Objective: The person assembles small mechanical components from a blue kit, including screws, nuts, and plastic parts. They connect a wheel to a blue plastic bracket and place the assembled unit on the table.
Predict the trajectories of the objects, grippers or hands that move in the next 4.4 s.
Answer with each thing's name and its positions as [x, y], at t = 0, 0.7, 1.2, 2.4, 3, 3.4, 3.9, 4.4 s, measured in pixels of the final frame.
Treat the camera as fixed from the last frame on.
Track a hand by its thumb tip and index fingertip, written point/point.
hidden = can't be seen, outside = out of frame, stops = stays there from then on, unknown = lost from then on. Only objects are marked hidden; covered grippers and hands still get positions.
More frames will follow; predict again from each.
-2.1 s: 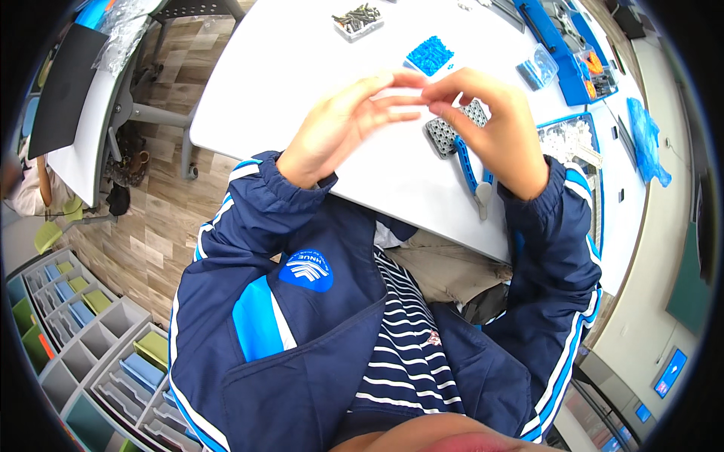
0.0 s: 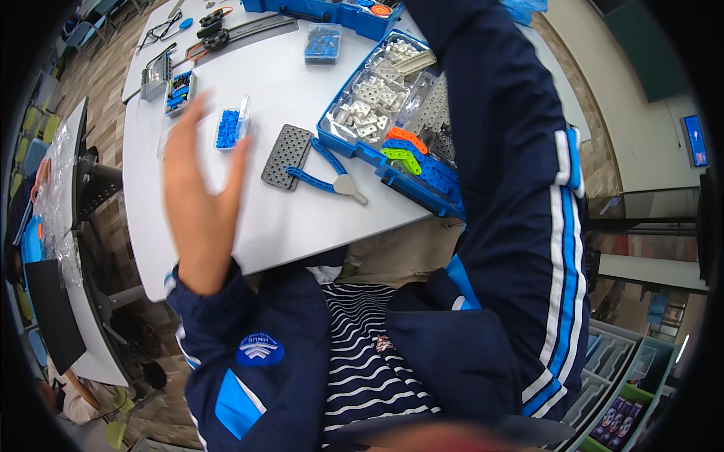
white plastic beam: [416, 62] [385, 30] [369, 48] [374, 42] [447, 75] [499, 108] [526, 106] [526, 108]
left hand: [240, 149]/[205, 113] [379, 4]/[384, 9] [391, 75]/[370, 57] [384, 56]/[370, 46] [497, 66]/[471, 66] [473, 70]/[454, 71] [422, 95]/[418, 93] [424, 95]/[420, 93]
right hand: outside [408, 14]/[409, 31] [391, 44]/[391, 45] [423, 94]/[429, 84] [469, 95]/[464, 55] [513, 110]/[516, 99] [541, 107]/[543, 102] [542, 108]/[543, 104]

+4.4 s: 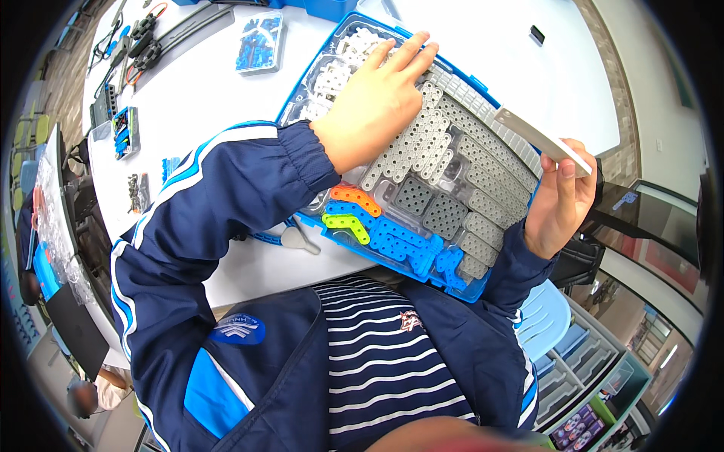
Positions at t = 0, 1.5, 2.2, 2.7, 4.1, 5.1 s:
white plastic beam: [543, 142] [522, 147] [346, 216] [197, 227] [214, 210] [206, 201]
black and gray omni wheel: [144, 58] [144, 58] [144, 58] [144, 58] [139, 48] [300, 278]
black tire wheel with blue and gray hub: [137, 48] [137, 48] [137, 48] [143, 43] hidden [339, 292]
left hand: [398, 105]/[393, 101] [413, 126]/[402, 111] [328, 235]/[329, 217] [200, 240]/[204, 236] [220, 220]/[217, 221] [307, 293]/[295, 212]
right hand: [564, 163]/[569, 151] [547, 155]/[546, 145] [385, 207]/[394, 179] [140, 53]/[141, 17] [146, 54]/[136, 38] [329, 310]/[282, 284]

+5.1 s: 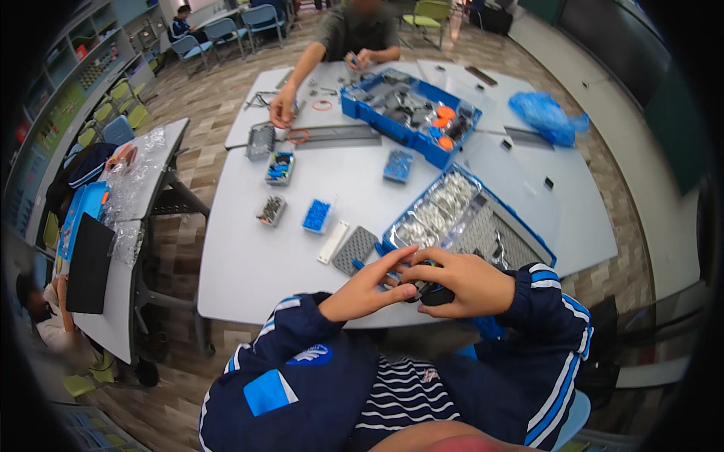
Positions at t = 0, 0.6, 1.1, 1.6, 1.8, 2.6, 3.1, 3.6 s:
black and gray omni wheel: [412, 285] [434, 287] [403, 216] [413, 105] [399, 85] [394, 93] [409, 117] [405, 122]
black and gray omni wheel: hidden [502, 319] [519, 256] [425, 105] [410, 86] [404, 98] [420, 123] [414, 129]
black tire wheel with blue and gray hub: [437, 294] [506, 301] [517, 231] [438, 107] [420, 87] [417, 89] [435, 92] [428, 104]
left hand: [416, 292]/[418, 248] [437, 291]/[441, 279] [400, 191]/[427, 216] [417, 89]/[420, 99] [413, 68]/[414, 79] [406, 110]/[408, 96] [415, 134]/[425, 115] [409, 139]/[419, 122]
right hand: [428, 305]/[409, 274] [491, 324]/[485, 287] [534, 226]/[506, 226] [435, 89]/[420, 89] [416, 70]/[403, 71] [422, 83]/[420, 94] [438, 87]/[435, 98] [427, 101]/[431, 107]

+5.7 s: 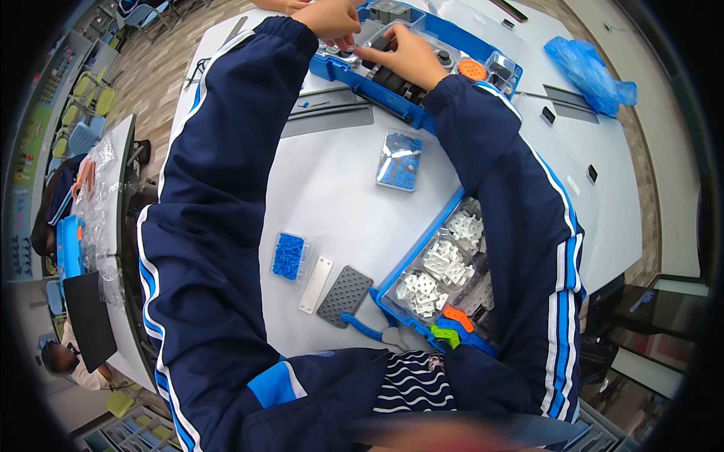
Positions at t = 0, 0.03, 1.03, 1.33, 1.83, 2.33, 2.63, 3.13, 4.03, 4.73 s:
black tire wheel with blue and gray hub: [382, 45] [378, 47] hidden hidden hidden [370, 46] [338, 29] [254, 172] [309, 335] [319, 328]
black tire wheel with blue and white hub: hidden hidden [285, 65] [282, 65] [303, 19] [416, 8] [436, 76] [365, 173] [351, 219] [351, 219]
blue-handled pin pliers: [381, 330] [381, 330] [381, 330] [381, 330] [381, 330] [381, 330] [381, 330] [381, 330] [381, 330] [379, 372]
left hand: [364, 29]/[361, 35] [360, 29]/[356, 36] [418, 94]/[393, 62] [417, 107]/[392, 80] [419, 79]/[381, 65] [366, 36]/[360, 50] [307, 24]/[324, 33] [210, 188]/[239, 175] [295, 341]/[303, 317] [326, 339]/[320, 316]
right hand: [356, 59]/[387, 41] [350, 65]/[381, 45] [297, 47]/[306, 37] [283, 78]/[289, 61] outside/[293, 9] outside [442, 36]/[401, 69] [353, 172]/[358, 152] [384, 344]/[377, 316] [358, 374]/[366, 364]

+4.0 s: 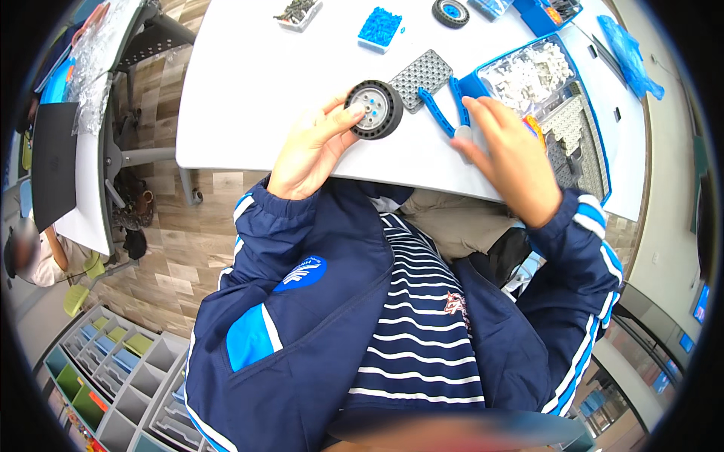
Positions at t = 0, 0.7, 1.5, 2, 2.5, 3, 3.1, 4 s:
black tire wheel with blue and gray hub: [373, 110] [382, 111] [384, 117] stops
blue-handled pin pliers: [455, 124] [449, 173] [434, 166] stops
left hand: [358, 107]/[367, 90] [391, 123]/[386, 98] [390, 133]/[387, 104] [402, 146]/[391, 108] [401, 144]/[387, 106] [400, 146]/[387, 111] [400, 146]/[388, 113] [400, 143]/[393, 104]
right hand: [459, 145]/[465, 101] [427, 173]/[439, 161] [420, 165]/[416, 147] [419, 171]/[413, 155] stops

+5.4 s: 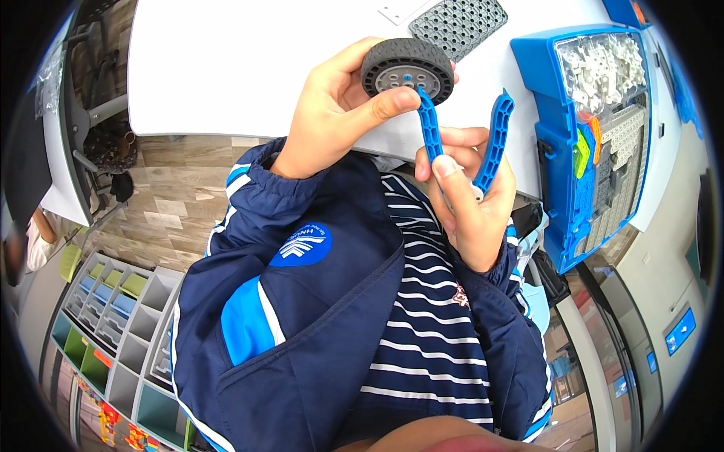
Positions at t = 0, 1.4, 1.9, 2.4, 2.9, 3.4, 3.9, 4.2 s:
black tire wheel with blue and gray hub: [407, 73] [408, 81] [415, 77] [411, 75] [403, 68] [359, 69] [344, 82] [362, 68]
blue-handled pin pliers: [462, 164] [455, 165] [456, 162] [449, 160] [459, 164] [481, 155] [440, 127] [415, 138]
left hand: [420, 102]/[425, 56] [410, 101]/[428, 62] [398, 102]/[422, 52] [411, 113]/[426, 53] [401, 87]/[420, 40] [306, 38]/[394, 24] [261, 73]/[387, 48] [284, 43]/[381, 68]
right hand: [437, 161]/[432, 136] [433, 165]/[425, 138] [436, 159]/[426, 131] [427, 158]/[418, 131] [434, 159]/[431, 128] [450, 142]/[464, 107] [372, 111]/[403, 90] [370, 109]/[392, 83]

